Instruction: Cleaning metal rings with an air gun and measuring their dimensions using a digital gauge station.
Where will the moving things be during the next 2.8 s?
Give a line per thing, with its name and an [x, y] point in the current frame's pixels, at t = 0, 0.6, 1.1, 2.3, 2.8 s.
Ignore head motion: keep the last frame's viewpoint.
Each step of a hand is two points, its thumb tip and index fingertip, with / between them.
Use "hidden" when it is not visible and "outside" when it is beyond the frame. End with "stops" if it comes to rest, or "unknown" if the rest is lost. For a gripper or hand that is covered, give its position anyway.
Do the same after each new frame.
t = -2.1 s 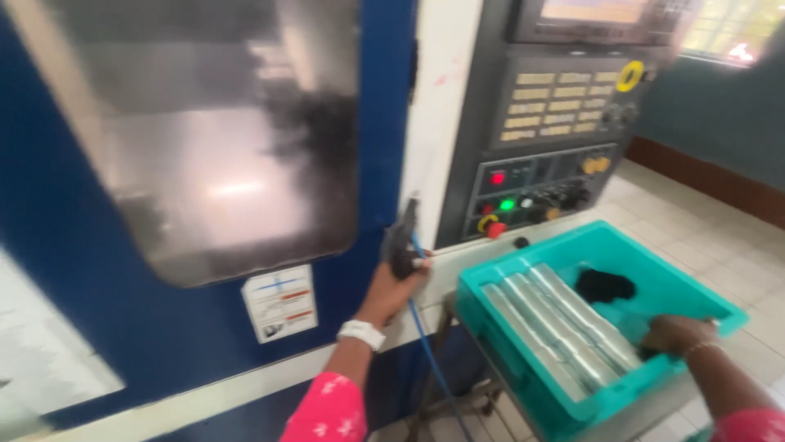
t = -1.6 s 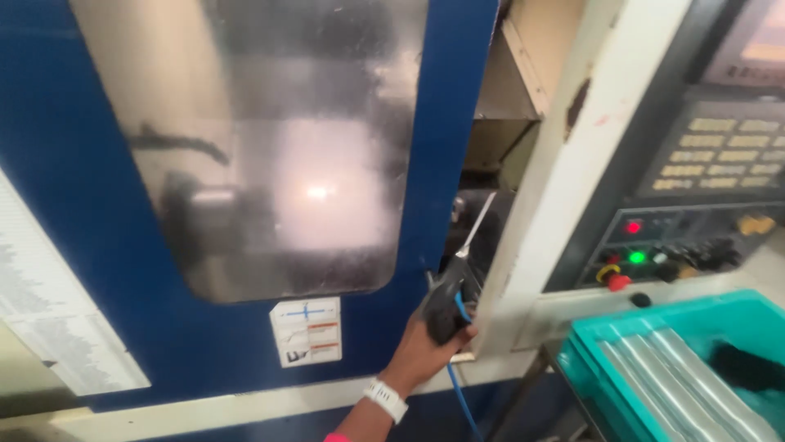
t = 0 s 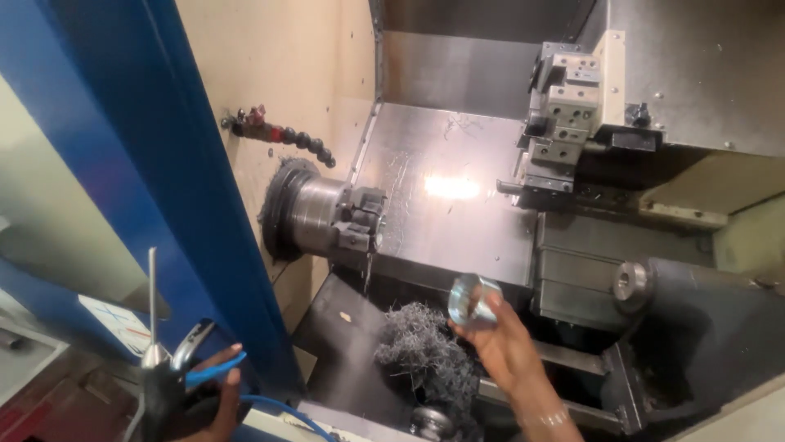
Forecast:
black air gun with blue hose: [162, 383] [152, 386] hidden [378, 286] [389, 317]
shiny metal ring: [473, 302] [398, 216] [411, 219] [453, 341] [425, 275]
shiny metal ring: [379, 230] [379, 230] [390, 243] [457, 361] [437, 292]
left hand: [238, 370]/[232, 349] [219, 368]/[185, 333] unknown
right hand: [488, 295]/[465, 282] [410, 196]/[385, 214] [420, 200]/[402, 223] [464, 329]/[448, 340] [431, 269]/[425, 272]

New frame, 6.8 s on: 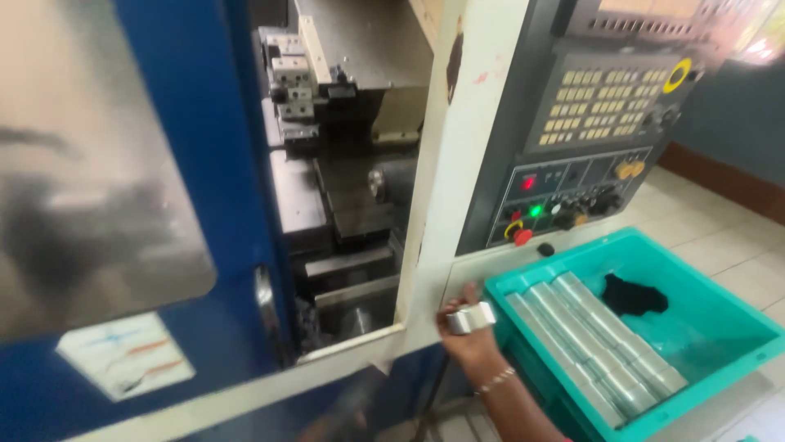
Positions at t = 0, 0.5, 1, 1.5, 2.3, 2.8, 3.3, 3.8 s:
shiny metal ring: [470, 319] [376, 354] [347, 396] [353, 394] [371, 397] [376, 395] [386, 403] [394, 411]
right hand: [471, 285]/[469, 300] [374, 339]/[371, 334] [348, 388]/[347, 382] [353, 383]/[347, 372] [351, 370]/[355, 370] [366, 364]/[363, 359] [362, 369]/[356, 365] [366, 370]/[365, 368]

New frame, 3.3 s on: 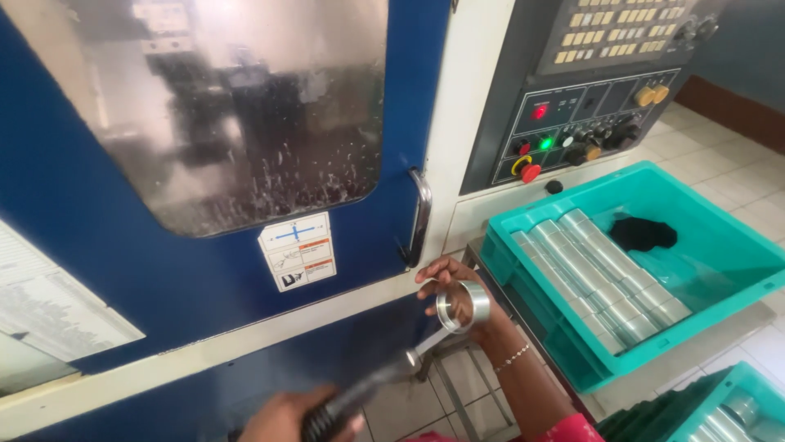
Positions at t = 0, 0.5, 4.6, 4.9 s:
shiny metal ring: [462, 307] [470, 314] outside outside
left hand: [356, 422]/[351, 391] [336, 414]/[336, 393] outside unknown
right hand: [440, 277]/[430, 275] [443, 278]/[438, 278] outside outside

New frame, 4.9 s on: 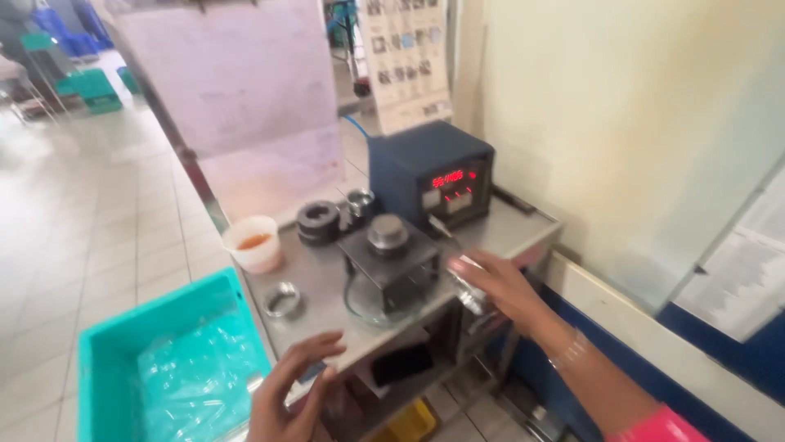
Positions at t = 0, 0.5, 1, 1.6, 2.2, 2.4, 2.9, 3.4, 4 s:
shiny metal ring: [470, 290] [371, 221] [370, 228] [371, 229] [371, 232] [375, 236] [378, 243] stops
left hand: [335, 372]/[343, 352] [285, 389]/[279, 368] [393, 266]/[349, 246] [392, 268]/[350, 248] stops
right hand: [458, 266]/[454, 265] [358, 239]/[371, 212] [360, 240]/[366, 218] [364, 242]/[361, 223] [363, 243]/[363, 220] [372, 247]/[361, 230] [369, 245]/[364, 224] [376, 249]/[367, 236] [360, 261]/[355, 230]

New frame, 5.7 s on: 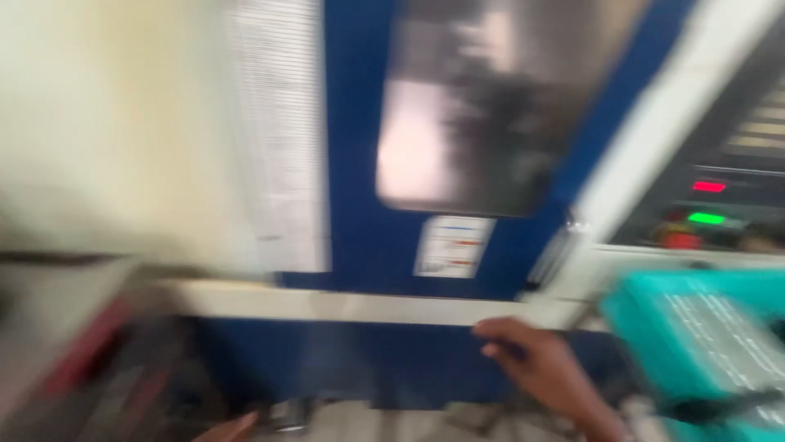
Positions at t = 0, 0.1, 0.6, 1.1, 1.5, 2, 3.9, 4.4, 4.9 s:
black air gun with blue hose: [718, 408] [716, 404] [711, 392] [608, 203] [603, 194] [546, 188] hidden [585, 143] [573, 143]
blue sliding machine door with window: [485, 135] [485, 135] [485, 135] [532, 98] [499, 82] [438, 107] [365, 158] stops
shiny metal ring: hidden hidden hidden hidden hidden hidden [492, 180] [552, 253] hidden
shiny metal ring: hidden hidden hidden [765, 284] [713, 293] [640, 258] [506, 158] [556, 236] [569, 249]
left hand: [276, 426]/[277, 394] [367, 399]/[367, 364] [600, 374]/[619, 381] [578, 259]/[565, 253] [593, 249]/[575, 243] [516, 263]/[498, 256] unknown
right hand: [488, 354]/[479, 334] [614, 324]/[604, 304] [774, 301]/[780, 294] [756, 272]/[770, 273] [773, 291]/[720, 303] [685, 250]/[652, 265] [513, 138]/[495, 157] [564, 217]/[544, 235] [579, 235]/[557, 248]

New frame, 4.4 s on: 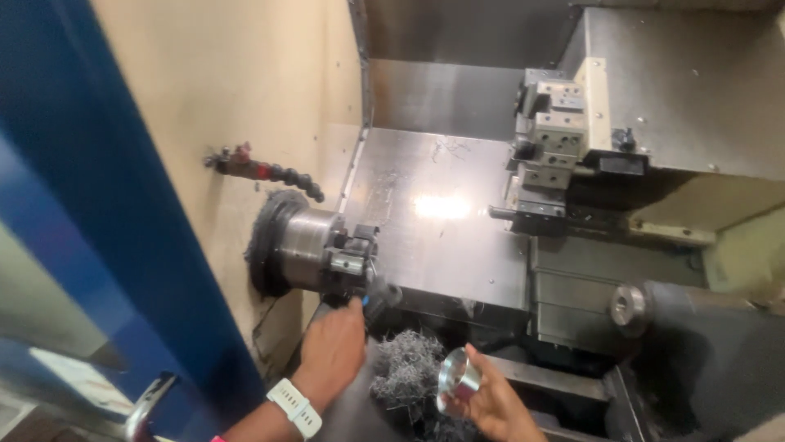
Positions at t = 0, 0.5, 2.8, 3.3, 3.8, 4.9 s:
black air gun with blue hose: [375, 298] [379, 288] hidden hidden [134, 372] [165, 410]
blue sliding machine door with window: [86, 264] [86, 264] [86, 264] [86, 264] [86, 264] [96, 240]
shiny metal ring: [444, 400] hidden [376, 265] [374, 264] [387, 279] outside
shiny metal ring: [460, 373] [477, 397] [363, 252] [360, 252] [366, 268] hidden
left hand: [351, 335]/[352, 323] [361, 313]/[358, 295] unknown
right hand: [471, 349]/[450, 363] [489, 383]/[471, 385] [360, 256]/[366, 254] [355, 261]/[363, 260] [360, 266]/[362, 263] outside

